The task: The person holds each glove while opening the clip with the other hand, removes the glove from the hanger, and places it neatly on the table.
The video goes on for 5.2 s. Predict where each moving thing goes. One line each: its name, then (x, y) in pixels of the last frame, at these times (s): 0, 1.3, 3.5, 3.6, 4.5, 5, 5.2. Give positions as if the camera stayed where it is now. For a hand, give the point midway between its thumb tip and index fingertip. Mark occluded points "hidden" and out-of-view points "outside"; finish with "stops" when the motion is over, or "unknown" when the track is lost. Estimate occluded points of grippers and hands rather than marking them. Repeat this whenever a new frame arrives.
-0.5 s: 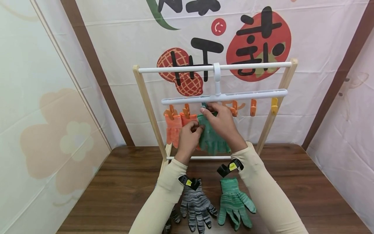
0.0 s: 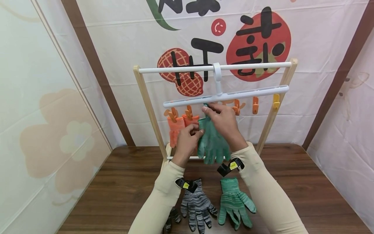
green work glove: (213, 142) (199, 207) hidden (180, 233) stops
left hand: (196, 130) (182, 189) unknown
right hand: (197, 106) (197, 106) (199, 107) (199, 107) (194, 109) (191, 115) (190, 116)

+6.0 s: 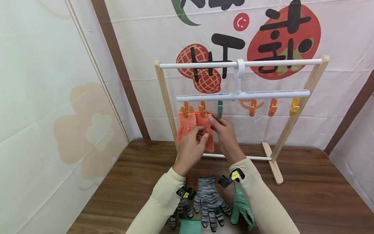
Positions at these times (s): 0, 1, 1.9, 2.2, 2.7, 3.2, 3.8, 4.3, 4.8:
orange work glove: (206, 132) (214, 137) (213, 139) (215, 142) (212, 148) (216, 170) (232, 207) (250, 223) (236, 226)
left hand: (199, 131) (192, 125) (193, 123) (194, 125) (195, 133) (200, 152) (215, 187) (230, 213) (220, 219)
right hand: (201, 114) (199, 112) (195, 106) (195, 106) (196, 106) (197, 106) (199, 107) stops

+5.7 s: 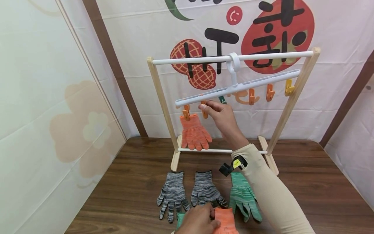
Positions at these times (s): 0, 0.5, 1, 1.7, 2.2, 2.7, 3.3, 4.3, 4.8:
orange work glove: (195, 133) (195, 133) (195, 133) (194, 133) (193, 134) (194, 136) (196, 141) (200, 146) (200, 156)
left hand: (209, 220) (191, 179) (173, 142) (177, 129) (177, 131) (178, 132) (179, 134) (181, 137) (185, 149)
right hand: (193, 104) (193, 104) (193, 105) (194, 106) (193, 115) (186, 123) (179, 113) stops

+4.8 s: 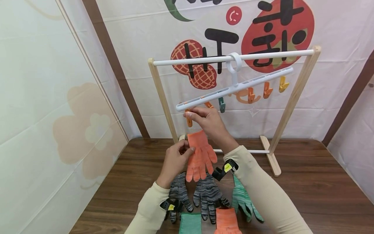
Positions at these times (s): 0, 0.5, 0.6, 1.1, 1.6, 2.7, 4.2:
orange work glove: (200, 155) (223, 190) (231, 198) (254, 220) (260, 224) stops
left hand: (186, 148) (209, 175) (216, 182) (245, 207) (250, 224) (247, 231) (207, 187)

